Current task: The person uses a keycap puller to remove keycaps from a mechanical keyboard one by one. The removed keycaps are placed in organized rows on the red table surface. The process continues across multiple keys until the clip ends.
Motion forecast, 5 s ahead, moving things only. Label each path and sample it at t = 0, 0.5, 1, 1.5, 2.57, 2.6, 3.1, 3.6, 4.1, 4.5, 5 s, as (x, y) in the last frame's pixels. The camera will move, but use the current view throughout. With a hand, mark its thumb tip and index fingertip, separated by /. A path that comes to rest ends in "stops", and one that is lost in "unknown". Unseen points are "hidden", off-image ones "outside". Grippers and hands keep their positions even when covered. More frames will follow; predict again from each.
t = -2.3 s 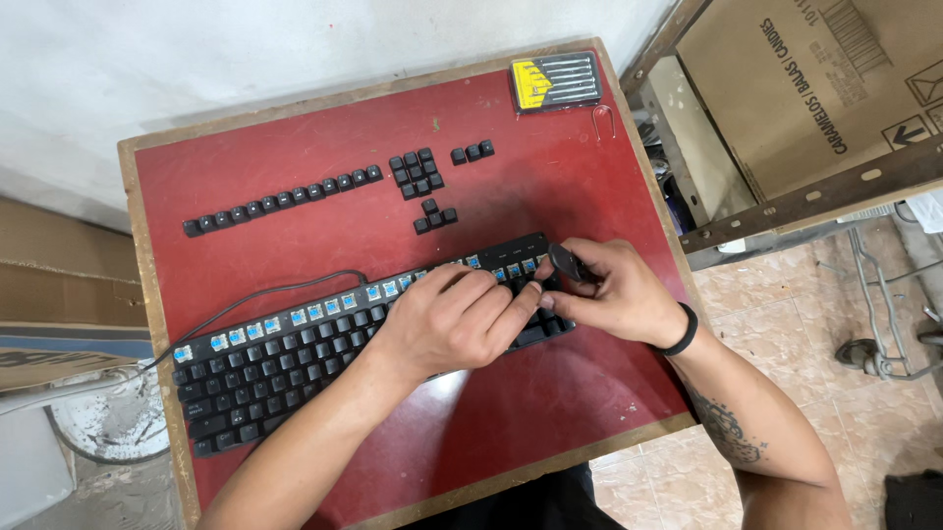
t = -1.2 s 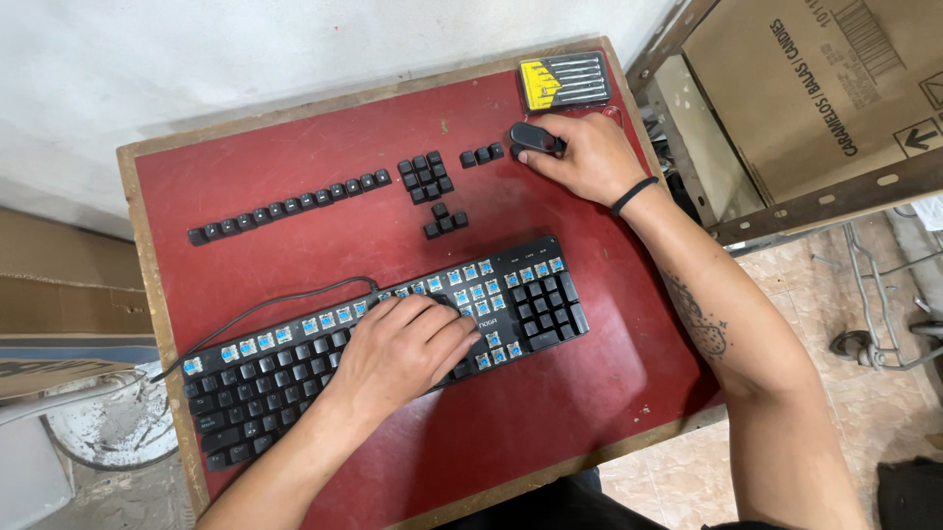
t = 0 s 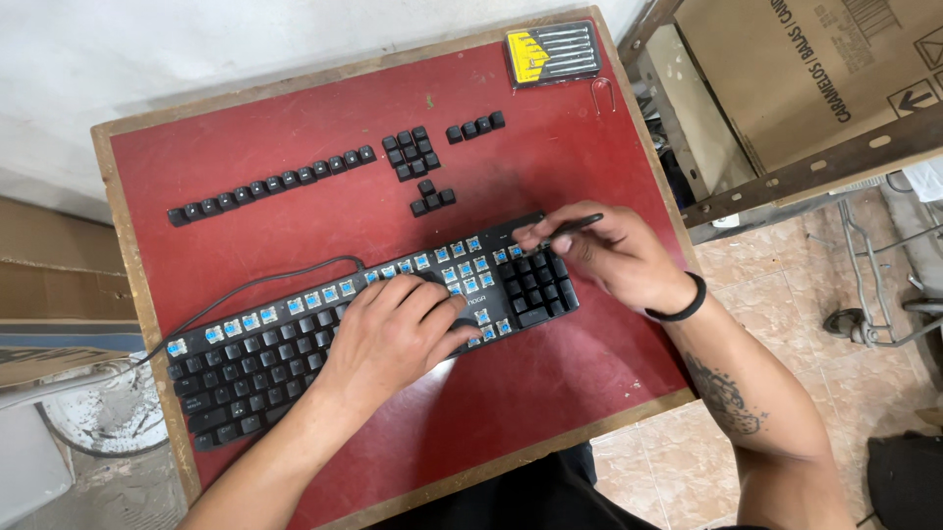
black-handled wire keycap puller: (569, 228) (529, 273) (521, 281) (525, 267) (584, 223) (586, 224) (597, 240) (580, 250) (585, 246) (578, 256) (608, 235)
left hand: (473, 324)/(456, 301) (472, 325)/(455, 303) (490, 324)/(484, 299) (486, 316)/(481, 299) (508, 288)/(493, 274) (508, 287)/(493, 275) (495, 281)/(489, 271) (497, 276)/(492, 272) (510, 267)/(510, 263) (500, 277)/(502, 274) (486, 261)/(470, 264)
right hand: (553, 240)/(531, 229) (521, 277)/(496, 275) (519, 272)/(497, 276) (519, 267)/(501, 270) (545, 252)/(552, 239) (545, 254)/(554, 241) (549, 259)/(578, 254) (504, 286)/(552, 275) (516, 275)/(570, 275) (522, 279)/(576, 282) (542, 250)/(606, 261)

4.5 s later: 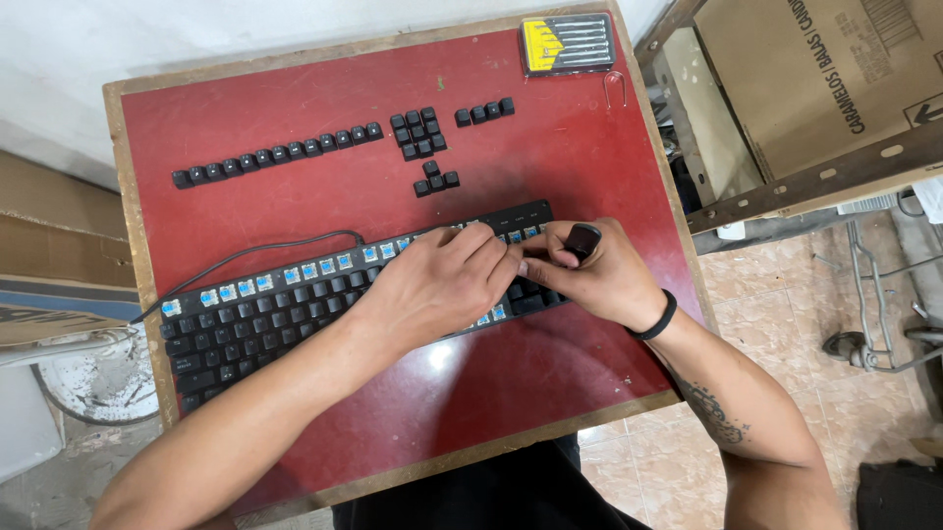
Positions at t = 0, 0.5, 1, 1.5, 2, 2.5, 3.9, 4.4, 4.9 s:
black-handled wire keycap puller: (579, 244) (610, 225) (623, 214) stops
left hand: (499, 261)/(502, 258) (487, 243)/(471, 245) (500, 263)/(497, 267) (493, 250)/(486, 262) (505, 260)/(492, 264) (498, 256)/(489, 263) (509, 252)/(498, 264) (510, 230)/(492, 255) (508, 252)/(504, 271)
right hand: (522, 265)/(575, 271) (543, 237)/(607, 251) (551, 221)/(617, 244) stops

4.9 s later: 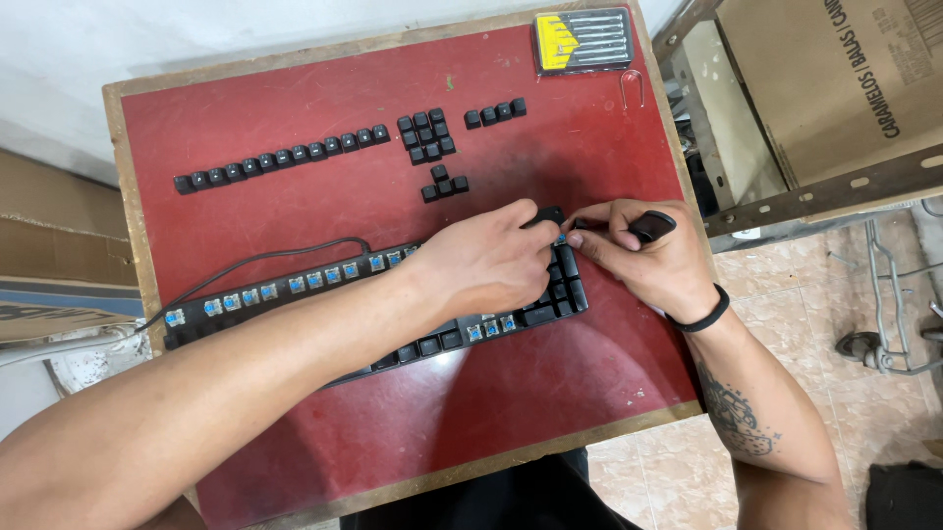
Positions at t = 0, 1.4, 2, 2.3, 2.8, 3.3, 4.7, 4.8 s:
black-handled wire keycap puller: (642, 227) (613, 265) (641, 241) (638, 240) (647, 234) (645, 232) (560, 257) (561, 250)
left hand: (520, 259)/(515, 278) (546, 257)/(558, 243) (470, 184)/(460, 174) (473, 156)/(469, 147) (460, 143)/(462, 148) (460, 134)/(458, 142) (509, 291)/(507, 272) (509, 291)/(506, 272)
right hand: (567, 233)/(637, 256) (551, 262)/(607, 276) (575, 234)/(636, 266) (571, 230)/(631, 263) (583, 221)/(638, 258) (587, 219)/(637, 256) (544, 259)/(529, 255) (544, 257)/(531, 252)

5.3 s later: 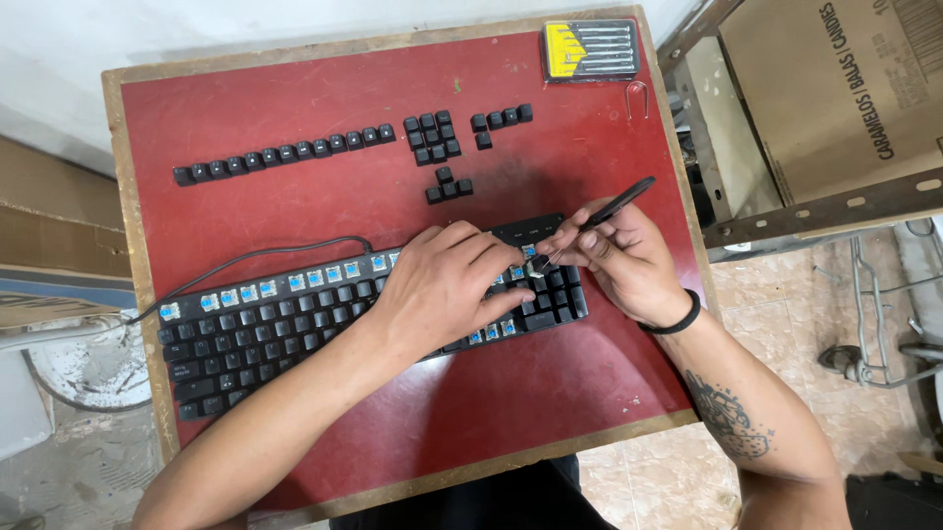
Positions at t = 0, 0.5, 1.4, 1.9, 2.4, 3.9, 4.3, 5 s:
black-handled wire keycap puller: (601, 215) (619, 262) (561, 269) (648, 225) (649, 225) (645, 228) (648, 226) (637, 233)
left hand: (525, 293)/(516, 262) (522, 289)/(517, 271) (518, 285)/(508, 275) (517, 275)/(515, 269) (530, 269)/(521, 266) (526, 274)/(519, 267) (526, 279)/(524, 265) (535, 262)/(530, 277)
right hand: (585, 234)/(576, 220) (570, 270)/(581, 267) (524, 295)/(532, 269) (581, 248)/(596, 228) stops

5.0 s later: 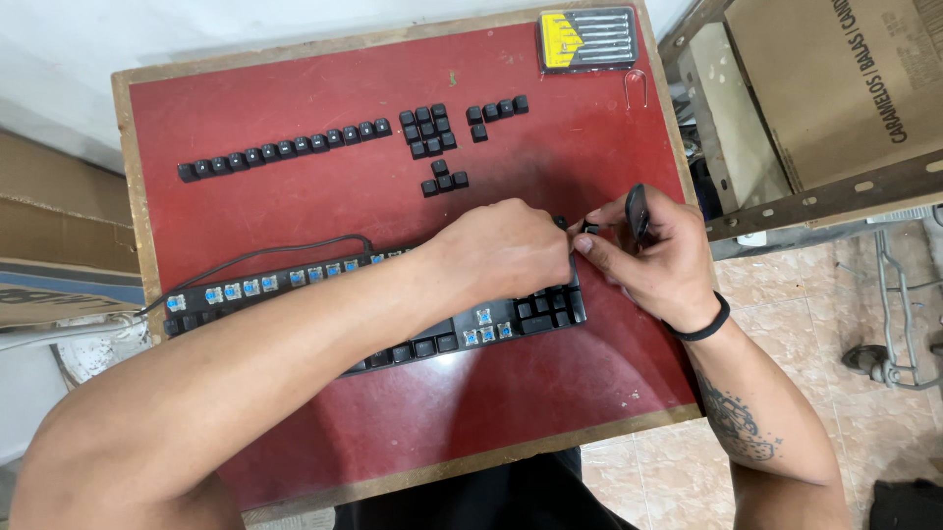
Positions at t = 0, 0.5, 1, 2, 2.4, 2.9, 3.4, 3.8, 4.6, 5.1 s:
black-handled wire keycap puller: (635, 218) (653, 208) (652, 203) (574, 240) (542, 261) (523, 272) (511, 275) (517, 282) (537, 282) (540, 280)
left hand: (534, 250)/(529, 265) (535, 256)/(529, 271) (520, 246)/(512, 258) (549, 262)/(543, 237) (502, 280)/(498, 281) (490, 273)/(485, 275) stops
right hand: (576, 239)/(588, 217) (571, 232)/(589, 211) (581, 223)/(599, 201) (545, 261)/(564, 237) (549, 268)/(545, 250) (543, 271)/(548, 258) (540, 273)/(546, 259) (551, 282)/(551, 267) (555, 271)/(555, 267) (549, 272)/(559, 265)

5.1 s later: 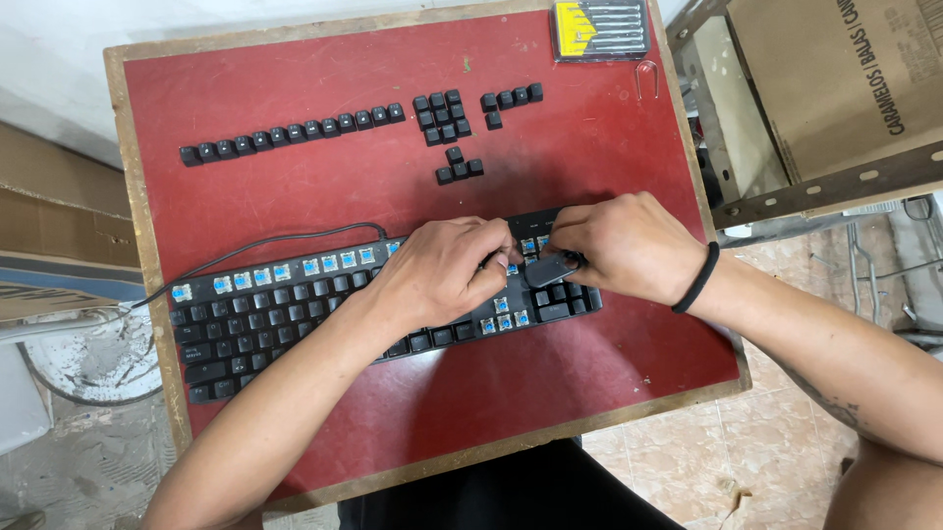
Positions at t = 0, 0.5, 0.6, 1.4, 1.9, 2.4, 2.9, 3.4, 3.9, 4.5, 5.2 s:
black-handled wire keycap puller: (551, 269) (565, 222) (585, 209) (594, 239) (591, 227) (539, 116) (537, 113) (541, 95) (598, 112) (638, 211) (590, 252)
black keycap: hidden hidden hidden (530, 224) (546, 217) (514, 129) (509, 127) (506, 116) stops
left hand: (504, 258)/(497, 264) (513, 251)/(512, 248) (514, 251)/(516, 244) (512, 228)/(516, 233) (514, 230)/(520, 223) (503, 255)/(505, 231) (504, 258)/(505, 232) (503, 259)/(507, 232) (509, 275)/(513, 249) (542, 284)/(537, 275) (535, 289)/(529, 282)
right hand: (561, 261)/(570, 255) (562, 247)/(567, 221) (558, 236)/(563, 217) (523, 243)/(536, 218) (541, 231)/(538, 206) (518, 141)/(519, 122) (519, 137)/(529, 121) (515, 129)/(534, 112) (593, 127)/(577, 119) (629, 219)/(591, 201) (576, 258)/(557, 254)

